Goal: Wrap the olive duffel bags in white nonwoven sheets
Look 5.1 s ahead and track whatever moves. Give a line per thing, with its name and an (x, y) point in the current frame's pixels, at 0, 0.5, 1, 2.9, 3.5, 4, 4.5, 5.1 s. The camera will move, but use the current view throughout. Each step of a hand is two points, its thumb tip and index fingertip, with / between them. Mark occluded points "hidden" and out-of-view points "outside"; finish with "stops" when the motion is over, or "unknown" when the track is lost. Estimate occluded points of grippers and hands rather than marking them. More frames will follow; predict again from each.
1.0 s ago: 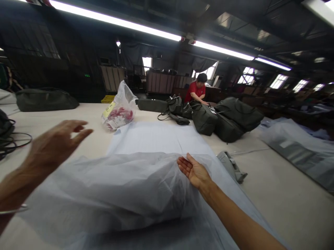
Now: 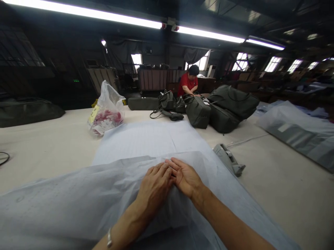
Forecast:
white nonwoven wrapping sheet: (112, 205) (109, 203) (106, 206) hidden hidden (147, 191) (141, 197) (122, 191)
right hand: (171, 159)/(170, 159) (220, 199)/(220, 189) (217, 175)/(217, 177) (237, 158)/(236, 161) (240, 158)/(239, 156) (247, 171)/(248, 173) (223, 148)/(226, 152) (161, 167)/(160, 161)

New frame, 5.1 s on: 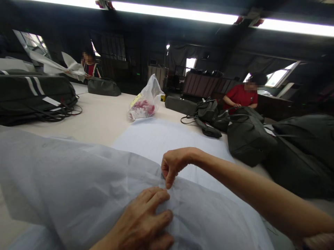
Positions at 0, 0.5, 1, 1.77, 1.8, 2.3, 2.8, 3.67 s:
white nonwoven wrapping sheet: (112, 194) (124, 186) (122, 187) (69, 217) (68, 218) (57, 197) (60, 177) (62, 190)
left hand: (174, 230)/(171, 220) (166, 217)/(169, 214) (168, 227)/(172, 217) (86, 186)/(103, 168) (77, 172)/(97, 154) (43, 171)/(59, 170) (1, 170)/(48, 158) (22, 161)/(40, 158)
right hand: (168, 193)/(170, 182) (171, 188)/(167, 175) (171, 179)/(156, 167) (114, 183)/(129, 161) (109, 182)/(127, 160) (80, 168)/(92, 170) (107, 156)/(113, 164) (107, 154)/(114, 161)

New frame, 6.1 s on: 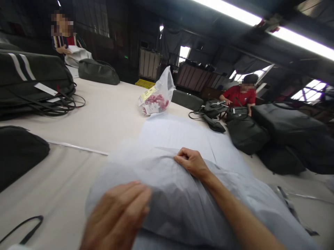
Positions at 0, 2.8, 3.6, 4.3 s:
white nonwoven wrapping sheet: (177, 194) (207, 198) (172, 182) (173, 178)
left hand: (136, 210)/(139, 192) (183, 175)/(180, 170) (182, 175)/(170, 156) (180, 178)/(171, 157)

